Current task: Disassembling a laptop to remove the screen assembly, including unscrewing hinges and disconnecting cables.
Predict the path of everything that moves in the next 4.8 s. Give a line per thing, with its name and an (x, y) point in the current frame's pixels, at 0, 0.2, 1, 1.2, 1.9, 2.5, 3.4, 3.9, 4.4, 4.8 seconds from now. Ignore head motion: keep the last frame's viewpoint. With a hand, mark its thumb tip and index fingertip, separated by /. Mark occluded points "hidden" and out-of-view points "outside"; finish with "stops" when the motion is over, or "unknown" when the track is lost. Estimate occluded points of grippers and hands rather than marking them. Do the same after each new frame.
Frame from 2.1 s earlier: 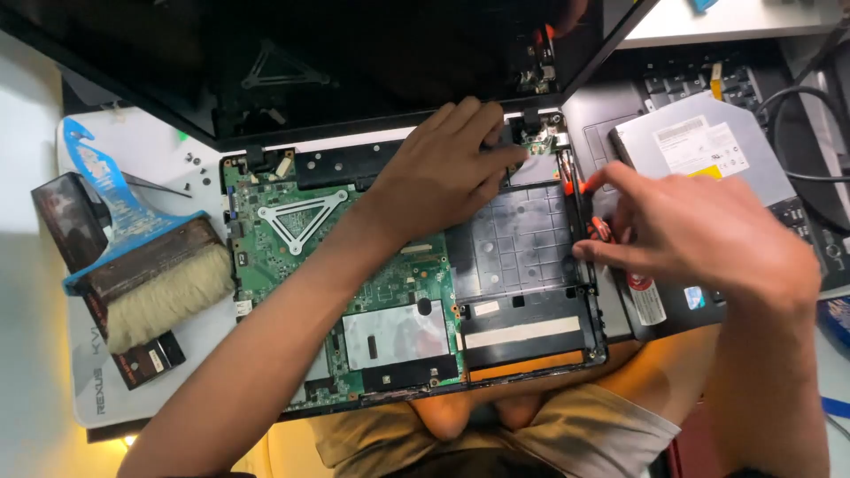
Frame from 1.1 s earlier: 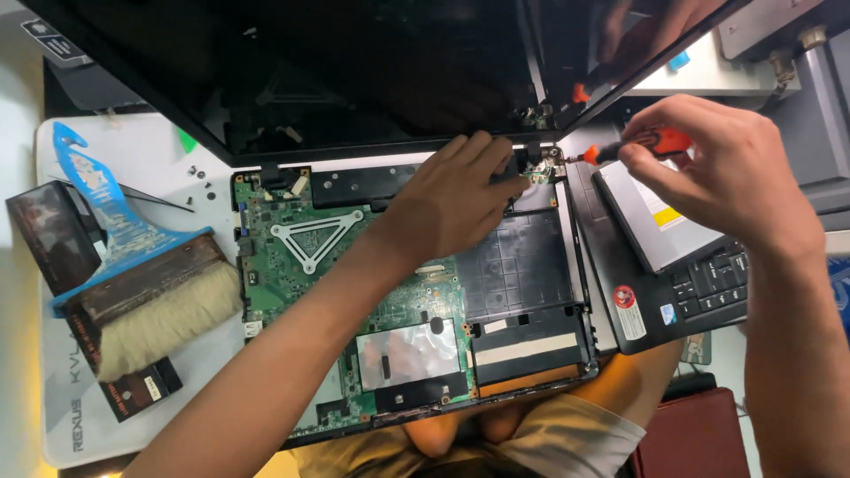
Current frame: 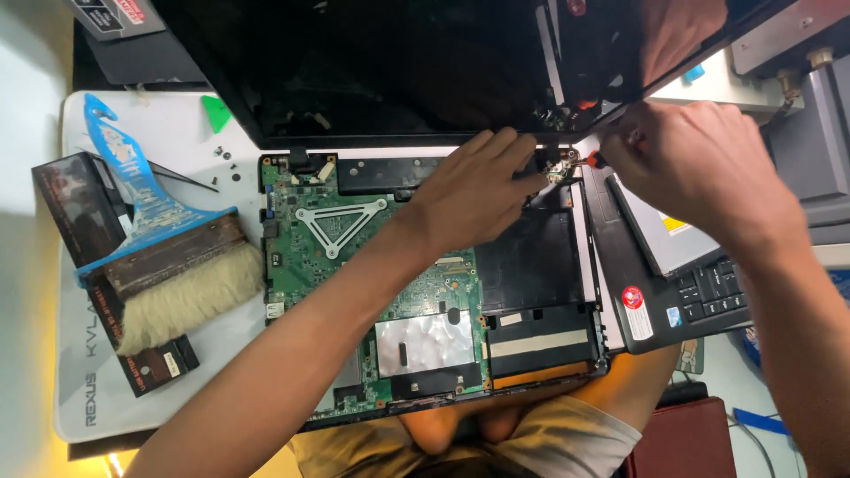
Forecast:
orange and black screwdriver: (622, 146) (639, 138) (634, 133) (629, 130) (629, 128) (631, 131) (638, 139) stops
right hand: (617, 140)/(636, 144) (632, 125)/(650, 124) (628, 124)/(660, 115) (623, 141)/(643, 103) (641, 145)/(649, 92) (637, 156)/(650, 108) (627, 112)/(663, 114) (622, 160)/(650, 107) (621, 120)/(656, 125) (635, 140)/(662, 107)

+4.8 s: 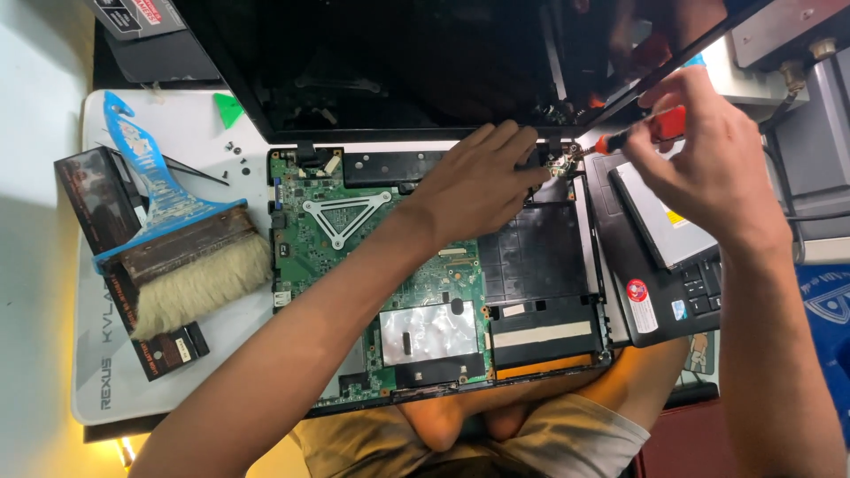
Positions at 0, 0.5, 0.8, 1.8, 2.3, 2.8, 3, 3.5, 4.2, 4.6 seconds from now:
orange and black screwdriver: (637, 133) (639, 135) (632, 129) (608, 126) (658, 164) (607, 113) (567, 162) (633, 164) (574, 182) (571, 176)
left hand: (515, 191)/(535, 177) (516, 189)/(534, 175) (514, 184)/(537, 176) (519, 184)/(542, 171) (534, 183)/(546, 145) (525, 142)/(538, 107) (389, 166)/(397, 145) (221, 158)/(207, 162) (499, 206)/(491, 180) (498, 195)/(477, 196)
right hand: (636, 136)/(661, 103) (621, 116)/(667, 128) (607, 141)/(650, 105) (593, 118)/(637, 107) (656, 164)/(675, 147) (643, 105)/(634, 114) (584, 146)/(590, 145) (654, 161)/(662, 155) (565, 189)/(578, 165) (549, 176)/(555, 165)

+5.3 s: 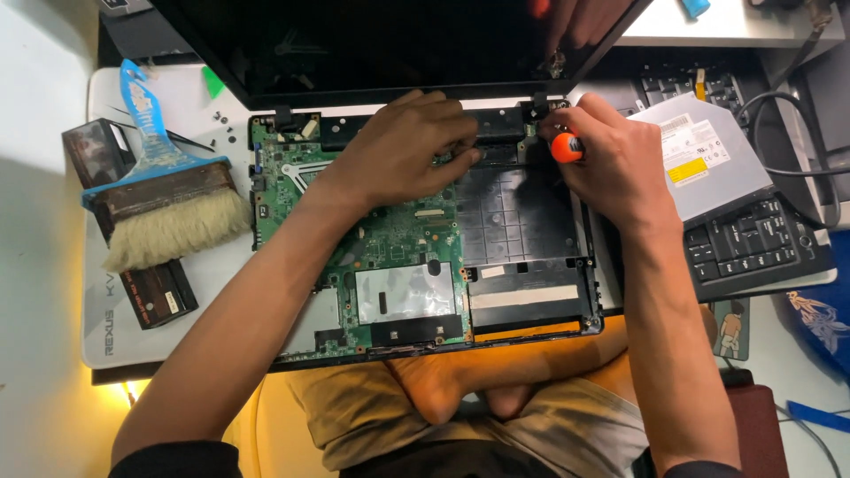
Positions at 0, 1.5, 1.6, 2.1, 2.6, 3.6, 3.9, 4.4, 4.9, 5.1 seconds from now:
orange and black screwdriver: (566, 146) (596, 138) (595, 136) (598, 133) (594, 138) (595, 131) (603, 132) (579, 150) stops
right hand: (551, 137)/(552, 128) (570, 126)/(572, 109) (571, 124)/(568, 110) (571, 131)/(575, 111) (559, 145)/(570, 116) (560, 129)/(573, 104) (566, 123)/(583, 99) (537, 146)/(567, 96) (532, 155)/(557, 111) (548, 147)/(560, 107)

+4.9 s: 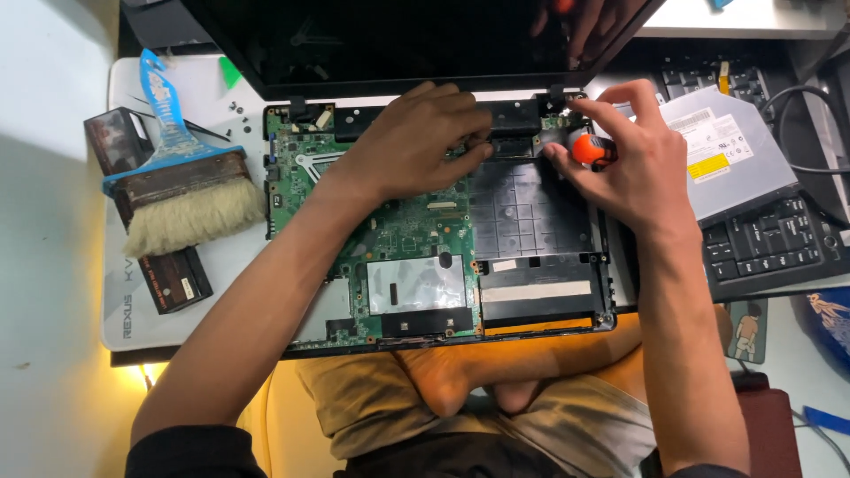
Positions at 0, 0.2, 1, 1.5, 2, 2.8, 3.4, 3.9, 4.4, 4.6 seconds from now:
orange and black screwdriver: (588, 149) (593, 150) (600, 145) (604, 131) (602, 131) (592, 145) (605, 171) (802, 221) (680, 364) (605, 356)
black Axioo laptop: (436, 212) (436, 212) (436, 212) (436, 212) (436, 212) (436, 212) (458, 236) (476, 285) (448, 236) (437, 229)
left hand: (487, 147)/(475, 142) (487, 147)/(473, 141) (486, 149)/(475, 141) (486, 148)/(473, 142) (486, 146)/(476, 138) (481, 146)/(469, 142) (501, 65)/(514, 40) (449, 119)/(390, 58) (415, 354)/(411, 327) (397, 362)/(393, 322)
right hand: (545, 149)/(572, 105) (562, 142)/(575, 101) (578, 149)/(580, 108) (576, 126)/(581, 112) (569, 140)/(581, 115) (582, 154)/(590, 117) (570, 178)/(604, 91) (742, 197)/(775, 152) (624, 359)/(627, 302) (566, 348)/(567, 300)

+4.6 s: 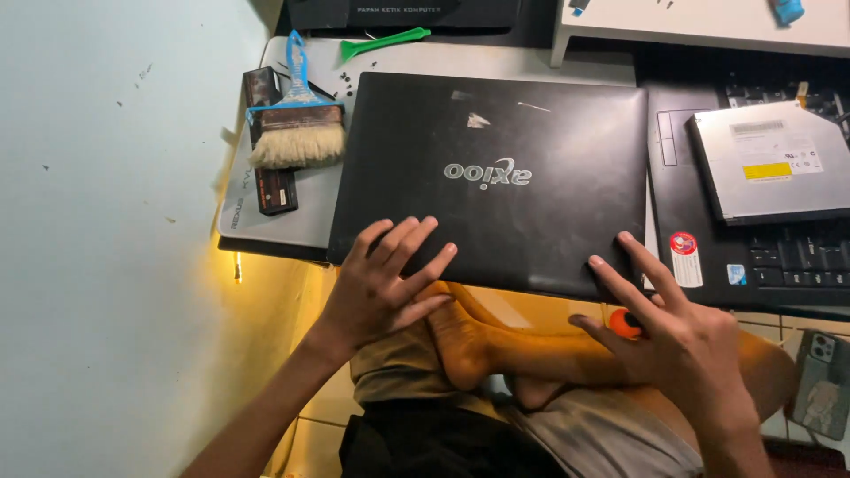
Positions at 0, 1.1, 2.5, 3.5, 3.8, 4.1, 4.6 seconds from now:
orange and black screwdriver: (627, 323) outside (662, 80) (610, 94) (583, 102) (569, 104) (564, 104)
black Axioo laptop: (494, 181) (547, 37) (496, 149) (513, 150) stops
right hand: (591, 316)/(597, 262) outside (640, 88)/(647, 47) (678, 3)/(671, 47) (622, 52)/(590, 90) (594, 74)/(579, 100) (584, 78)/(577, 100)

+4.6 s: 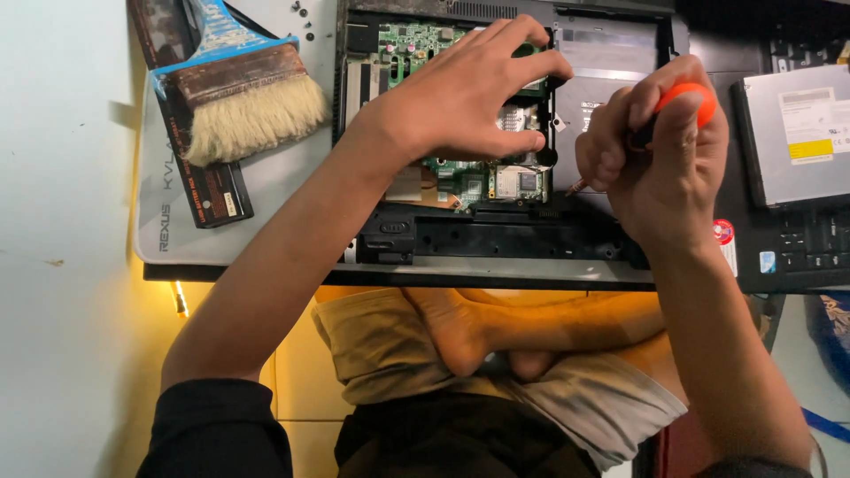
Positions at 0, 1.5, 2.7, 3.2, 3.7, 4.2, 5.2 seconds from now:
orange and black screwdriver: (644, 130) (611, 171) (617, 154) (602, 161) (611, 175) (617, 173) (599, 161)
left hand: (530, 131)/(562, 68) (534, 125)/(553, 79) (539, 112)/(547, 81) (560, 150)/(568, 108) (553, 229)/(568, 190) (546, 237)/(569, 196) (553, 222)/(556, 194)
right hand: (700, 112)/(651, 117) (569, 164)/(650, 139) (599, 164)/(614, 134) (573, 190)/(603, 103) (599, 188)/(616, 163) (578, 187)/(628, 163) (581, 175)/(598, 148)

